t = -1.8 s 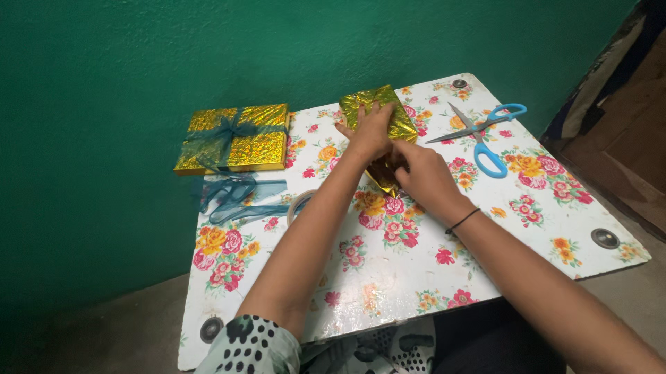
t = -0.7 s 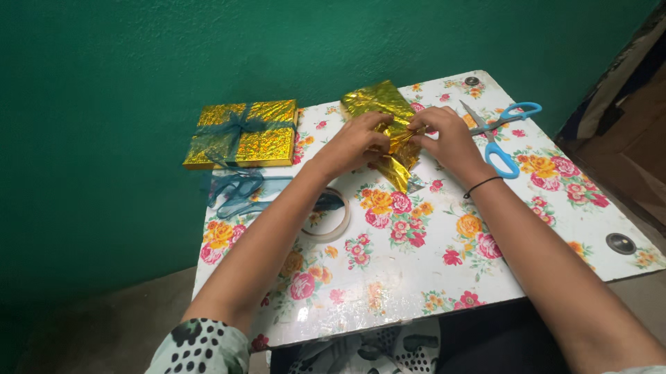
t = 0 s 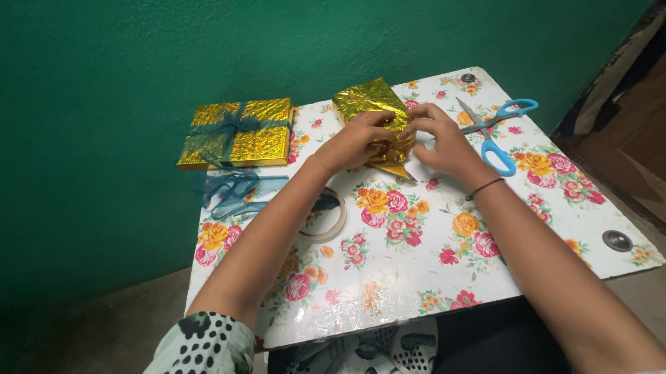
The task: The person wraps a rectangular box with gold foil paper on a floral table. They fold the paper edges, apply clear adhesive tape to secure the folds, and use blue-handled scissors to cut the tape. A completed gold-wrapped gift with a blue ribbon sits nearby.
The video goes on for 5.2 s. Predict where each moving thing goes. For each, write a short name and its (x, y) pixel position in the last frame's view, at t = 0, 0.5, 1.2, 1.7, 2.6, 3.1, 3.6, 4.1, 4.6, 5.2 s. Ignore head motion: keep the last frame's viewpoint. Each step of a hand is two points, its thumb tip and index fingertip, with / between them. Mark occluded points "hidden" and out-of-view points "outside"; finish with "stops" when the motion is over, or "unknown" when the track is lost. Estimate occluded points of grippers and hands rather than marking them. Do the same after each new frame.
box in gold foil paper without ribbon: (376, 122) (377, 120) (370, 117) (370, 120) (374, 117) (375, 120) (370, 132) (385, 145) (384, 143) (386, 135)
left hand: (383, 153)/(397, 142) (384, 149)/(396, 135) (387, 144)/(388, 83) (375, 127)/(379, 74) (375, 129)/(372, 66) (384, 131)/(356, 75) (389, 129)/(363, 98) (373, 181)/(399, 94) (370, 182)/(404, 93) (370, 176)/(404, 90)
right hand: (412, 150)/(403, 137) (397, 167)/(392, 155) (390, 128)/(382, 120) (386, 131)/(391, 104) (388, 121)/(391, 111) (387, 132)/(402, 122) (392, 128)/(394, 115) (392, 149)/(389, 120) (392, 148)/(390, 119) (348, 233)/(332, 217)

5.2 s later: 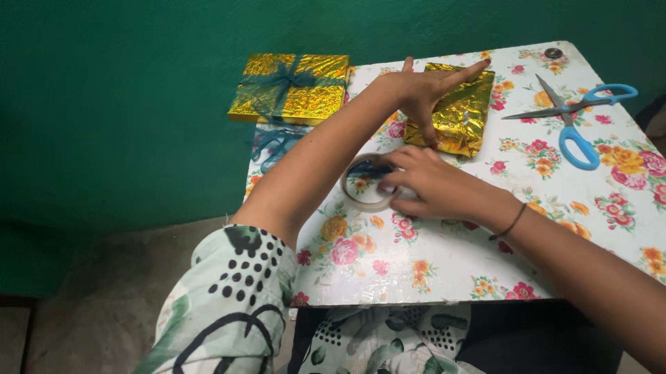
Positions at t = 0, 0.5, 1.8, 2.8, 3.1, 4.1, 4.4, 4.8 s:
box in gold foil paper without ribbon: (452, 109) (454, 106) (461, 113) (464, 115) (463, 116) (464, 114) (468, 121) (463, 124)
roll of clear tape: (370, 182) (449, 173) (478, 41) (480, 54) (482, 59) (477, 75) (470, 66) (453, 56)
left hand: (425, 152)/(484, 60) (430, 149)/(476, 69) (439, 159)/(470, 81) (451, 159)/(470, 90) (452, 159)/(468, 90) (474, 123)/(476, 97) (468, 90)/(469, 104) (459, 76)/(463, 95)
right hand: (397, 206)/(383, 187) (495, 187)/(479, 182) (479, 60)/(482, 39) (482, 73)/(477, 52) (491, 69)/(482, 52) (488, 61)/(473, 29) (485, 76)/(466, 57) (472, 88)/(459, 67)

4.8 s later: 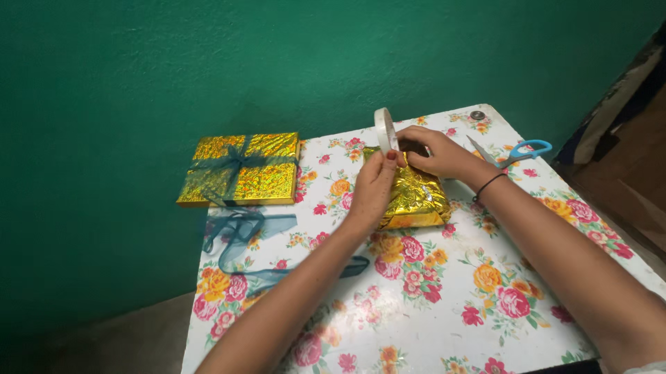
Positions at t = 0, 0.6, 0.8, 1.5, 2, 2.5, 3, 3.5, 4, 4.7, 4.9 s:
roll of clear tape: (386, 133) (398, 142) (399, 142) (411, 140) (404, 145) (402, 154) (385, 146) (375, 156) (374, 161) stops
left hand: (393, 153)/(400, 167) (405, 164)/(407, 174) (404, 165)/(407, 171) (404, 159)/(410, 166) (392, 156)/(400, 174) (387, 160)/(392, 180) (366, 138)/(373, 162) (349, 144)/(352, 170) (357, 146)/(358, 175) (348, 151)/(352, 179) (348, 152)/(353, 179)
right hand: (408, 156)/(394, 139) (405, 156)/(389, 119) (401, 156)/(387, 114) (434, 162)/(418, 123) (437, 166)/(416, 151) (419, 158)/(424, 131) (411, 154)/(423, 133) (404, 157)/(423, 144) (399, 164)/(418, 147) (400, 155)/(423, 147) (400, 164)/(425, 143)

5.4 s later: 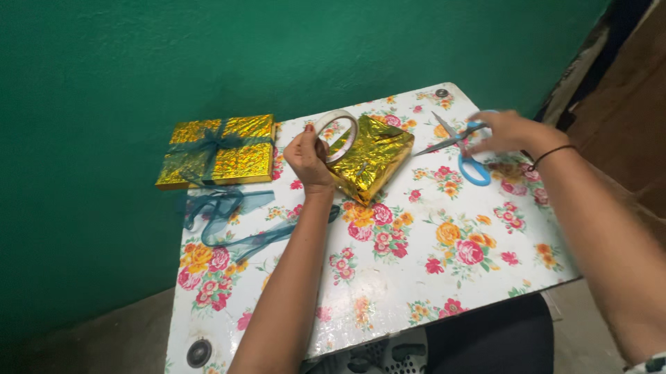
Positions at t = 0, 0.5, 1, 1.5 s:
right hand: (466, 158)/(469, 123) (473, 167)/(475, 129) (483, 169)/(489, 136) (479, 154)/(472, 151)

